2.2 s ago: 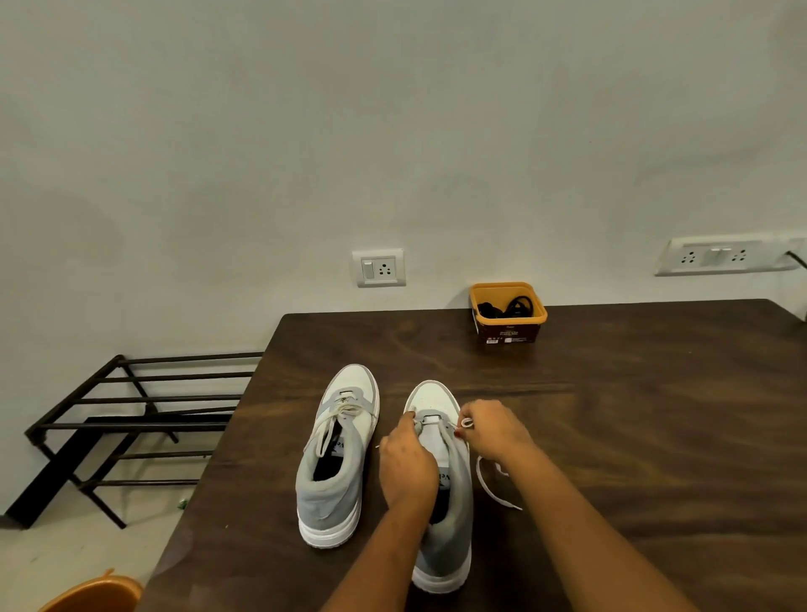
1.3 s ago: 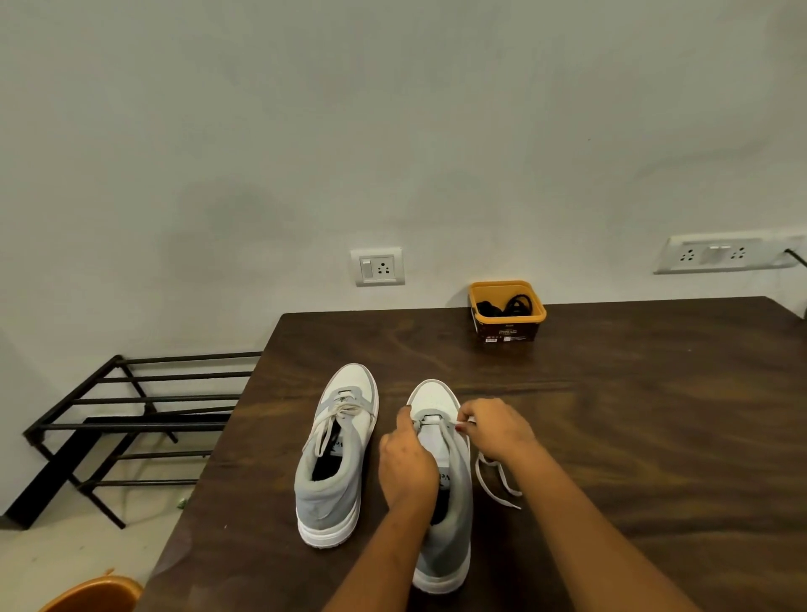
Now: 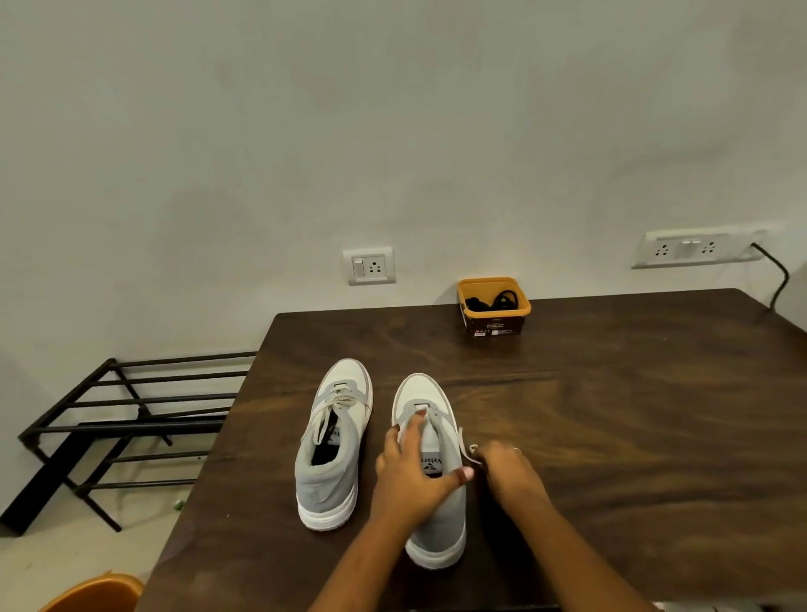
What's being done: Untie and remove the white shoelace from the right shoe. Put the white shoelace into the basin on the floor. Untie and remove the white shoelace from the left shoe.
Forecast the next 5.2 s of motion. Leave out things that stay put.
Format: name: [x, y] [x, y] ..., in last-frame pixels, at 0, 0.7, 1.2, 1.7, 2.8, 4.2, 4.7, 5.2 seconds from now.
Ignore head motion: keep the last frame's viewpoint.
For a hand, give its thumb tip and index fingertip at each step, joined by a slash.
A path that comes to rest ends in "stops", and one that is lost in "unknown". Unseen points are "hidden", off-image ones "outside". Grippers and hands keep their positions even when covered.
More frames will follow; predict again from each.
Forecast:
grey and white sneaker: [431, 464] [423, 420] [413, 429] stops
white shoelace: [470, 452] [490, 444] [491, 466] [461, 462] outside outside stops
left hand: [474, 472]/[425, 408] [437, 455]/[421, 421] [454, 480]/[471, 467] [449, 484]/[440, 454] outside outside unknown
right hand: [481, 460]/[476, 467] [493, 450]/[493, 420] [495, 491]/[481, 430] [438, 480]/[433, 477] outside outside outside [207, 489]/[193, 474]

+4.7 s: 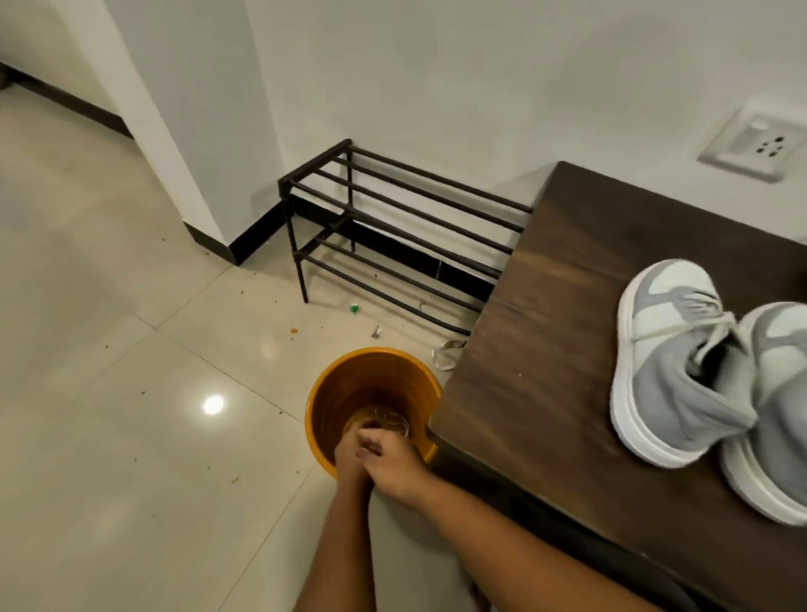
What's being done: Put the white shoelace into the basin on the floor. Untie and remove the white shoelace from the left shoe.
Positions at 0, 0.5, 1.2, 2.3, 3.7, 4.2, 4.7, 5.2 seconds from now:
grey and white sneaker: [775, 410] [775, 410] outside hidden hidden hidden hidden hidden
grey and white sneaker: [678, 366] [678, 366] [707, 359] [746, 442] [779, 455] [774, 452] [765, 449] [788, 464]
white shoelace: [706, 322] [706, 322] [706, 322] [708, 356] [726, 371] [721, 370] [693, 350] [697, 381]
right hand: [357, 448]/[355, 428] [593, 355]/[570, 325] outside [805, 390]/[796, 393] outside/[798, 407] outside outside/[786, 381] outside/[799, 379]

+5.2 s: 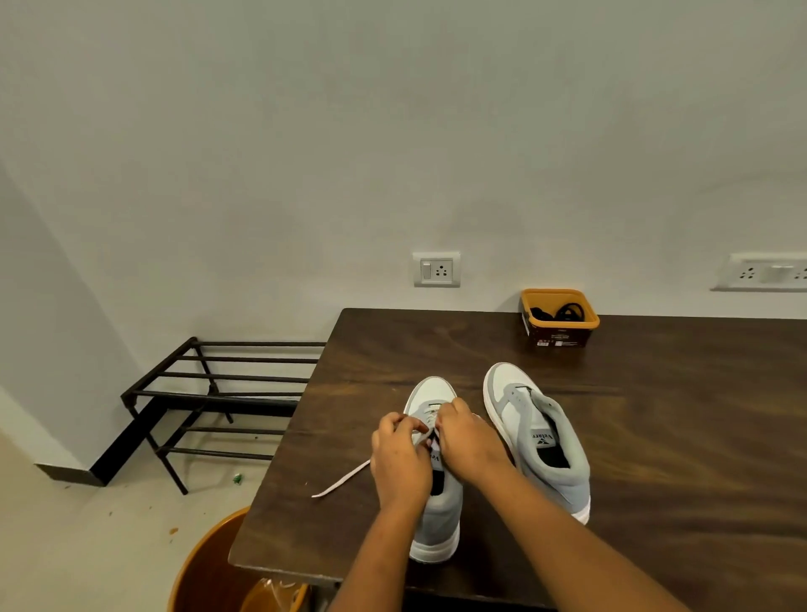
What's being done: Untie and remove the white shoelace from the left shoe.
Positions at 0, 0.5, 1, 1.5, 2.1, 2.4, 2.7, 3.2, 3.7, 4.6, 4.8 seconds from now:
white shoelace: [422, 435] [440, 407] [435, 419] [429, 420] [432, 423] [424, 425] [425, 424] [431, 419] [448, 420] [442, 421] [440, 421]
left hand: [416, 440]/[423, 426] [422, 426]/[422, 405] [354, 428]/[308, 424] [432, 439]/[423, 425] [409, 423]/[419, 419] [409, 425]/[419, 421] [408, 426]/[418, 423] [411, 425]/[413, 420] [411, 426]/[411, 417] [424, 411]/[429, 413] [425, 418]/[434, 419]
right hand: [439, 424]/[440, 415] [456, 400]/[461, 397] [498, 369]/[479, 356] [438, 434]/[436, 415] [451, 427]/[431, 411] [432, 425]/[426, 423] [433, 421]/[425, 410] [440, 424]/[453, 413] [455, 394]/[458, 413] [465, 414]/[471, 371] [439, 438]/[431, 408]

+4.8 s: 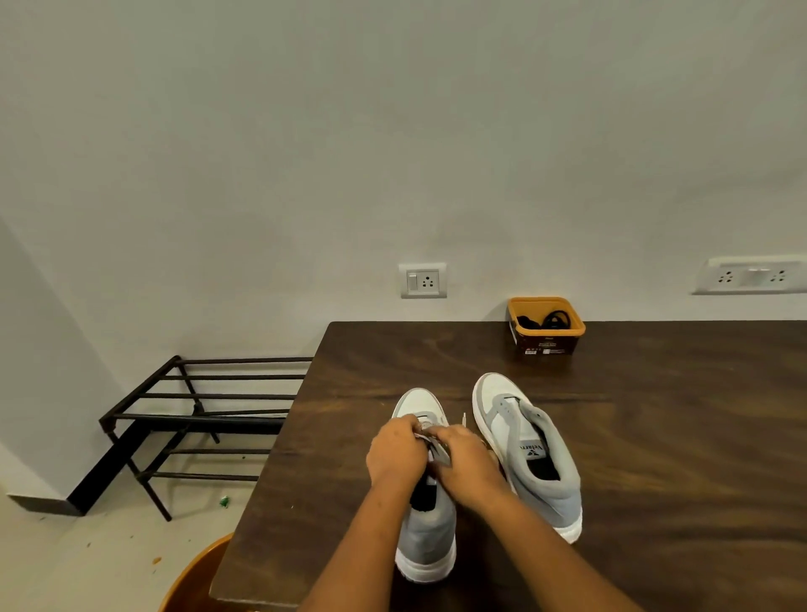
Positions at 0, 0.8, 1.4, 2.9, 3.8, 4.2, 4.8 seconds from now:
white shoelace: [429, 437] [398, 420] [416, 433] [462, 410] [439, 433] [420, 429] [409, 430]
left hand: [413, 434]/[423, 435] [347, 380]/[365, 371] [421, 458]/[405, 440] [403, 438]/[413, 417] [443, 441]/[443, 439] [412, 416]/[407, 425] [364, 400]/[352, 390]
right hand: [428, 455]/[420, 424] [441, 453]/[425, 424] [444, 455]/[432, 421] [513, 330]/[515, 313] [453, 445]/[447, 434] [447, 448]/[440, 435] [448, 452]/[444, 432]

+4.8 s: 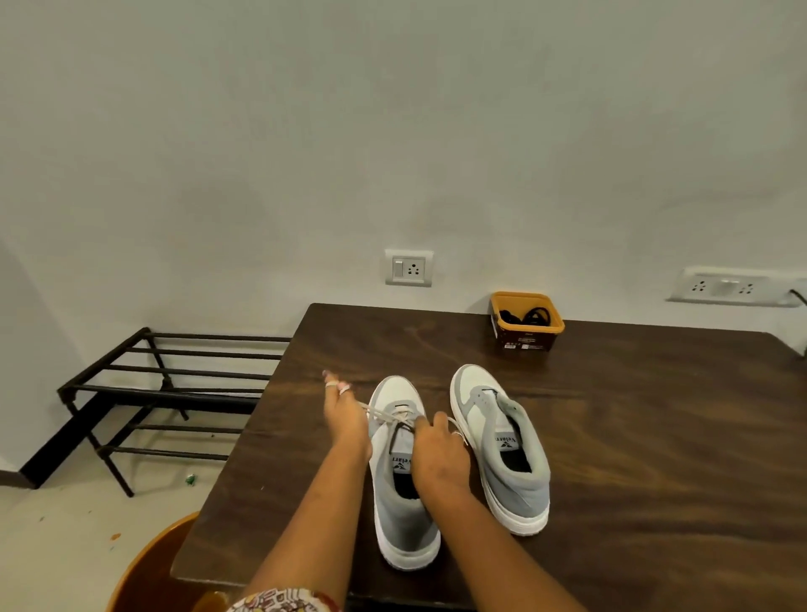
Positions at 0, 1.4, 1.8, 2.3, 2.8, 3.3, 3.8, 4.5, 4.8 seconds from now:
white shoelace: [385, 416] [397, 408] [356, 453] [396, 419] [422, 408] [426, 423] [437, 401] [423, 418] [419, 411]
left hand: [341, 384]/[330, 373] [377, 403]/[386, 395] [312, 452]/[301, 462] [385, 428]/[393, 423] [378, 426]/[381, 405] [380, 427]/[382, 403] [383, 425]/[385, 401] [410, 416]/[412, 403] [424, 431]/[424, 431]
right hand: [423, 440]/[420, 420] [424, 437]/[427, 416] [419, 424]/[424, 404] [409, 416]/[412, 404] [418, 413]/[430, 403] [421, 418]/[434, 401] [464, 343]/[460, 354] [418, 423]/[429, 384] [425, 431]/[418, 416]

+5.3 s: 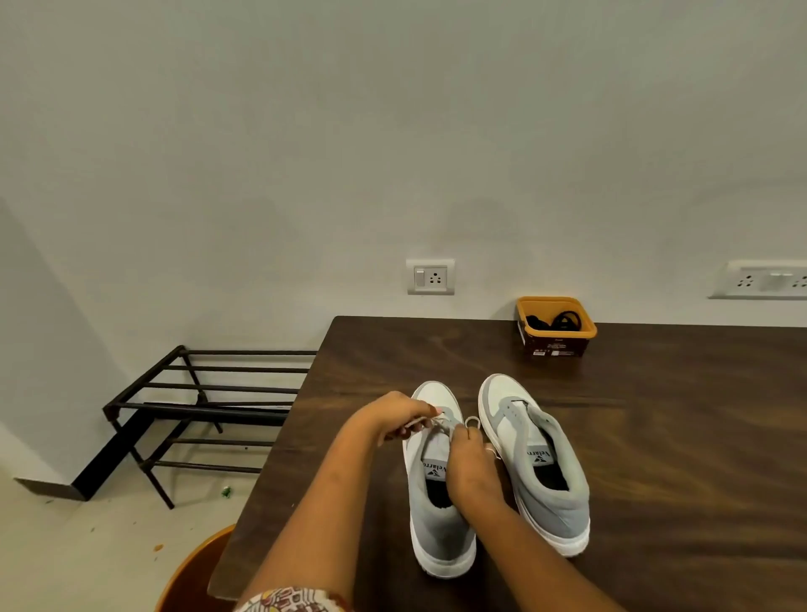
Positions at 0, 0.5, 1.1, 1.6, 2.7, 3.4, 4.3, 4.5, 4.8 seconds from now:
white shoelace: [431, 423] [419, 407] [449, 429] [394, 430] [453, 427] [454, 433] [398, 422] [397, 427] [388, 468]
left hand: [439, 414]/[430, 428] [387, 384]/[394, 382] [438, 433]/[444, 424] [374, 408]/[378, 404] [433, 431]/[436, 406] [453, 434]/[455, 429] [352, 360]/[346, 357] [364, 381]/[364, 386] [365, 448]/[354, 457]
right hand: [451, 452]/[456, 426] [457, 450]/[464, 423] [450, 451]/[462, 429] [463, 450]/[468, 424] [481, 431]/[475, 427] [465, 435]/[462, 435] [460, 441]/[464, 426] [467, 440]/[469, 424] [452, 443]/[445, 410]

